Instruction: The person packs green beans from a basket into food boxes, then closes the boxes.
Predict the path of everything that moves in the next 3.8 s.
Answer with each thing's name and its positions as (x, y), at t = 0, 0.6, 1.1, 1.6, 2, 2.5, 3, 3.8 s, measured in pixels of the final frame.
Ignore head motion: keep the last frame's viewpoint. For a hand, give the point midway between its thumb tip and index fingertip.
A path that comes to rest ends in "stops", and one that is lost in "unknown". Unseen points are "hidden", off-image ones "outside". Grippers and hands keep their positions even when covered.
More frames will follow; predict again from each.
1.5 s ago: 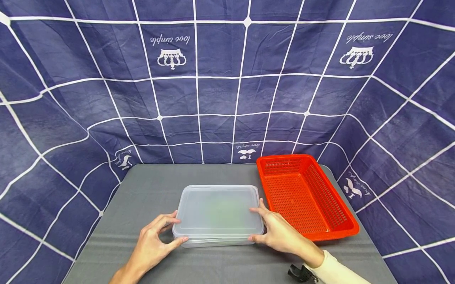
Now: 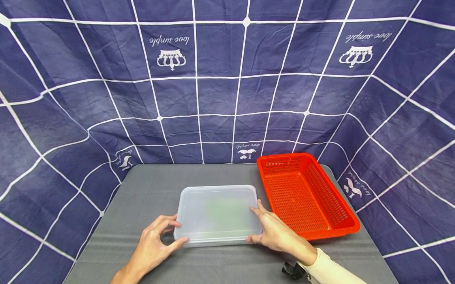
left hand: (179, 237) (195, 207) (200, 204) (200, 204) (200, 204) (199, 209) stops
right hand: (247, 226) (239, 202) (235, 198) (236, 198) (237, 199) (240, 206) stops

